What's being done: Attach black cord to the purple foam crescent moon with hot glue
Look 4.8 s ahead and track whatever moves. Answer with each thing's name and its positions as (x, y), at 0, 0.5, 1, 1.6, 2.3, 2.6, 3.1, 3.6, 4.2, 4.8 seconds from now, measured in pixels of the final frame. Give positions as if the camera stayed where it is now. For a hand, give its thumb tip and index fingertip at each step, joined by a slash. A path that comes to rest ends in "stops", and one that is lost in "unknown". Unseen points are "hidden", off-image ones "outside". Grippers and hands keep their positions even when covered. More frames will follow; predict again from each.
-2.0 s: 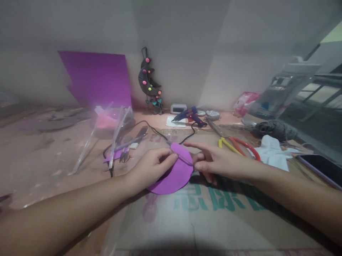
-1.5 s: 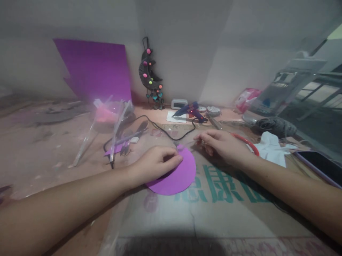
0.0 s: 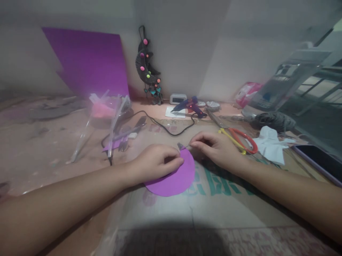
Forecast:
purple foam crescent moon: (182, 178) (185, 185) (185, 179) (196, 179) (197, 183) (197, 183) (195, 182) (195, 183) (193, 174) (204, 153)
thin dark cord: (188, 147) (188, 148) (184, 143) (184, 139) (185, 144) (184, 144) (184, 143) (182, 144) (180, 139) (202, 145)
left hand: (182, 160)/(172, 169) (184, 167)/(177, 175) (183, 159)/(173, 168) (180, 147)/(177, 153) (180, 146)/(178, 152) (178, 139)/(179, 147) (178, 141)/(175, 150) (176, 138)/(174, 146) (179, 140)/(175, 147) (185, 161)/(189, 149)
right hand: (191, 142)/(191, 147) (190, 142)/(191, 146) (190, 144)/(182, 142) (191, 146)/(199, 159) (189, 150)/(202, 161) (189, 151)/(202, 162) (189, 150)/(202, 162) (189, 152)/(201, 162) (193, 147)/(203, 158) (201, 154)/(210, 161)

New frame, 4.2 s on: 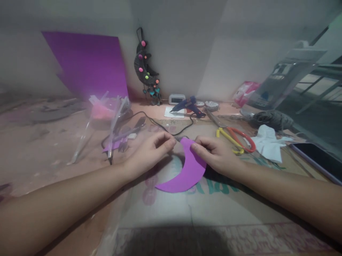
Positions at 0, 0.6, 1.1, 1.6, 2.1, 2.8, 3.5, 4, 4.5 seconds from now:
purple foam crescent moon: (191, 173) (201, 152) (183, 129) (187, 136) (188, 138) (193, 149) (193, 150) (184, 131) (189, 143)
blue hot glue gun: (186, 105) (186, 105) (186, 105) (186, 105) (186, 105) (186, 105) (187, 104) (229, 91) (215, 144)
thin dark cord: (178, 139) (199, 145) (191, 146) (183, 147) (176, 149) (177, 148) (178, 150) (171, 138) (176, 151)
left hand: (177, 139)/(174, 146) (183, 160)/(187, 148) (180, 149)/(179, 126) (171, 136)/(169, 139) (172, 135)/(171, 146) (176, 140)/(176, 154) (176, 142)/(176, 156) (169, 132)/(174, 144) (175, 142)/(176, 155)
right hand: (191, 146)/(201, 157) (199, 153)/(208, 160) (185, 164)/(176, 147) (200, 142)/(206, 145) (205, 123)/(206, 141) (207, 115)/(203, 110) (186, 112)/(191, 116) (216, 100)/(214, 101) (204, 153)/(206, 154)

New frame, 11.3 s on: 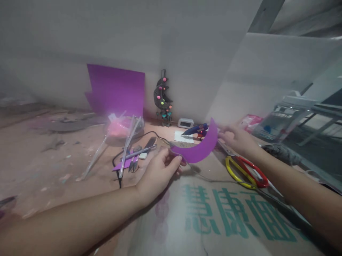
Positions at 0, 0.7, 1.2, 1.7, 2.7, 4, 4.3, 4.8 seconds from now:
purple foam crescent moon: (199, 152) (199, 160) (210, 189) (215, 199) (209, 214) (208, 214) (210, 216) (209, 213)
thin dark cord: (196, 176) (204, 183) (214, 155) (196, 161) (200, 172) stops
left hand: (182, 156)/(181, 161) (183, 162)/(182, 163) (187, 168)/(183, 178) (191, 173)/(185, 181) (194, 176)/(187, 182) (195, 173)/(186, 179) stops
right hand: (218, 134)/(219, 135) (225, 186)/(222, 193) (245, 155)/(238, 155) (209, 166)/(196, 159) (200, 181)/(201, 180) (205, 173)/(205, 188) (203, 177)/(203, 190) (204, 178)/(198, 161)

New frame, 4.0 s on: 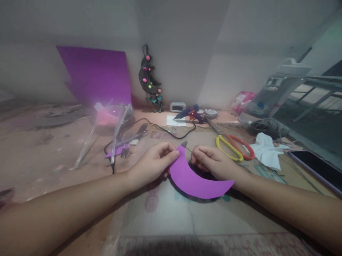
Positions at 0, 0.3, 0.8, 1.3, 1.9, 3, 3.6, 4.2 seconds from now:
purple foam crescent moon: (193, 185) (195, 186) (195, 184) (195, 186) (199, 190) (196, 184) stops
right hand: (191, 150)/(193, 164) (189, 154)/(191, 166) (190, 154)/(187, 140) (191, 150)/(192, 160) (185, 163)/(191, 169) (188, 155)/(190, 158) stops

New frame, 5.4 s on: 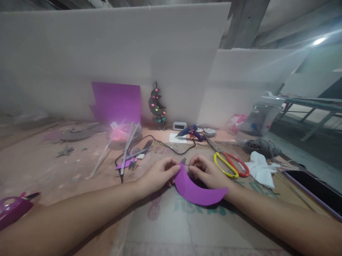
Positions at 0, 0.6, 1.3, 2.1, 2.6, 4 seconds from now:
right hand: (187, 167)/(190, 168) (189, 165)/(191, 172) (188, 164)/(187, 166) (188, 170)/(184, 161) (185, 171)/(183, 164) (186, 168)/(189, 170)

